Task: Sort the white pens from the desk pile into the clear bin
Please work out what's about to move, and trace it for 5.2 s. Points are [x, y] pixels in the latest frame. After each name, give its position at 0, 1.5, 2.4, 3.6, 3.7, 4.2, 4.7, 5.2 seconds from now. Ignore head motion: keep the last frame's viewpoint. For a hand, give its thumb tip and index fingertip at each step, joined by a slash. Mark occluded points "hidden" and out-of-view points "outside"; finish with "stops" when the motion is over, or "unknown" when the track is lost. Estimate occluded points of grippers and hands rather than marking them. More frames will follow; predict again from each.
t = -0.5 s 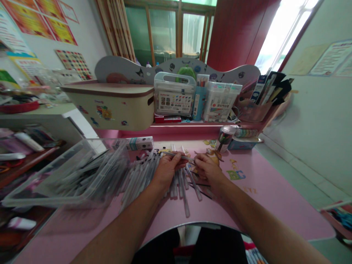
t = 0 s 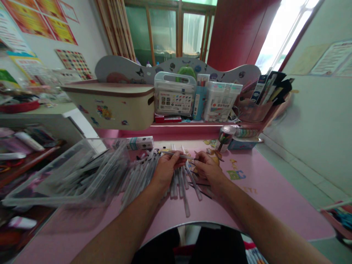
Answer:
translucent white pen: [175, 155] [178, 163] [184, 177] hidden hidden hidden hidden hidden
translucent white pen: [194, 185] [194, 185] [194, 185] [194, 185] [194, 185] [194, 185] [192, 171] [183, 159]
left hand: [180, 151]/[182, 154] [177, 150]/[179, 155] [187, 162]/[192, 160] unknown
right hand: [192, 162]/[198, 161] [193, 160]/[192, 160] [195, 175]/[182, 156] [196, 169]/[194, 170] [196, 168]/[195, 171] [193, 180]/[197, 183] [191, 170]/[195, 173] [188, 168]/[190, 174]

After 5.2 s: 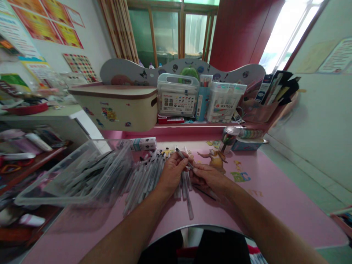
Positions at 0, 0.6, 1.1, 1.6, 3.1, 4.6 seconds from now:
translucent white pen: [186, 161] [184, 158] [182, 158] [181, 157] [178, 158] [177, 158]
left hand: [190, 158]/[188, 157] [189, 157]/[186, 156] [188, 157]/[185, 157] [187, 157]/[184, 156] [184, 155]/[187, 157] [182, 153]/[185, 156]
right hand: [191, 170]/[193, 175] [190, 168]/[191, 173] [189, 168]/[188, 173] [192, 168]/[192, 178] [199, 158]/[199, 163] [193, 163]/[197, 166]

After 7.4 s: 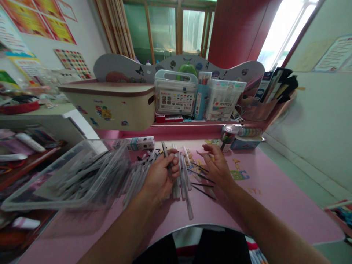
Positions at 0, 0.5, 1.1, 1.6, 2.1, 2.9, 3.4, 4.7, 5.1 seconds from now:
translucent white pen: [167, 158] [75, 132] hidden hidden hidden hidden hidden hidden hidden
translucent white pen: [188, 202] [188, 202] [188, 202] [188, 202] [189, 201] [182, 183] [188, 165] [181, 158] [176, 179]
left hand: [175, 156]/[175, 152] [107, 145]/[108, 135] [92, 158]/[91, 153] [183, 161]/[190, 157] [178, 159]/[183, 156] [176, 156]/[174, 152] [190, 161]/[188, 158] [186, 157]/[185, 157] [189, 166]/[188, 163]
right hand: [205, 155]/[203, 147] [205, 157]/[201, 151] [204, 159]/[200, 153] [187, 183]/[190, 185] [184, 196]/[191, 194] [196, 175]/[199, 178] [189, 167]/[188, 171] [189, 168]/[187, 173] [197, 158]/[199, 169]

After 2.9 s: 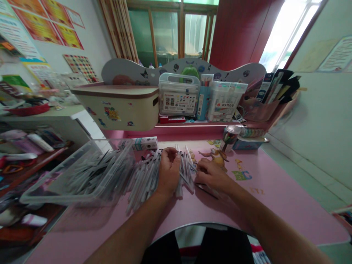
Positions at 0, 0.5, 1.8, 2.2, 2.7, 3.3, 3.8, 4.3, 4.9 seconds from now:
translucent white pen: [185, 181] [190, 165] [184, 158] [179, 177] [181, 163] [181, 158] [181, 158] [180, 158] [174, 155]
left hand: [179, 155]/[177, 152] [192, 160]/[190, 158] [188, 156]/[187, 156] [192, 165]/[191, 162] [191, 166]/[194, 160] [185, 154]/[188, 156] [185, 153]/[187, 156] [184, 153]/[187, 156] [177, 150]/[180, 154]
right hand: [198, 175]/[201, 177] [192, 167]/[190, 170] [191, 167]/[189, 172] [200, 157]/[201, 168] [201, 155]/[204, 167] [201, 158]/[201, 161] [199, 157]/[201, 166] [197, 160]/[200, 166] [202, 165]/[203, 161]

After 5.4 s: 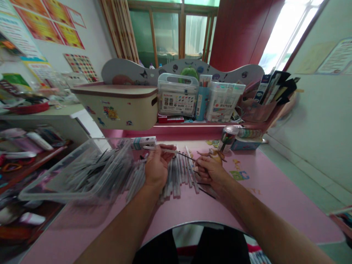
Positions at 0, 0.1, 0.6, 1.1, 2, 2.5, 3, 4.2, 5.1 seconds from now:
translucent white pen: [159, 149] [151, 152] [178, 167] [185, 176] [154, 141] hidden hidden hidden hidden
translucent white pen: [194, 180] [194, 180] [194, 180] [194, 180] [194, 180] [194, 180] [194, 180] [192, 162] [183, 159]
thin black pen refill: [186, 156] [194, 150] [167, 154] hidden hidden hidden hidden hidden hidden
left hand: [161, 144]/[166, 148] [150, 143]/[154, 146] [179, 153]/[180, 160] [189, 164]/[192, 160] [166, 149]/[166, 144] unknown
right hand: [195, 160]/[200, 164] [200, 155]/[205, 160] [197, 169]/[196, 161] [196, 168]/[190, 163] [206, 156]/[203, 152] [205, 157]/[201, 155] [207, 157]/[203, 156] [198, 173]/[203, 178] [189, 170]/[188, 177]

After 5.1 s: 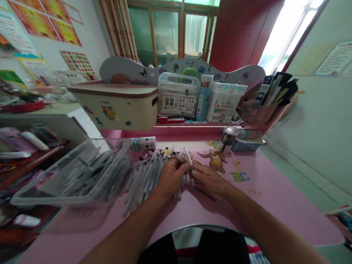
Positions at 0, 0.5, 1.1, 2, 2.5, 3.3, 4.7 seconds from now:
translucent white pen: [184, 161] [181, 156] [179, 176] [177, 157] [178, 157] [178, 156] [145, 152]
left hand: [191, 163]/[190, 164] [187, 159]/[184, 153] [189, 166]/[193, 164] [177, 155]/[181, 155] [177, 154]/[180, 154] [177, 154]/[179, 154] [145, 145]/[149, 146]
right hand: [190, 172]/[188, 178] [193, 167]/[192, 168] [197, 158]/[202, 170] [197, 157]/[200, 166] [194, 161]/[198, 163] [195, 160]/[198, 163] [208, 153]/[212, 158]

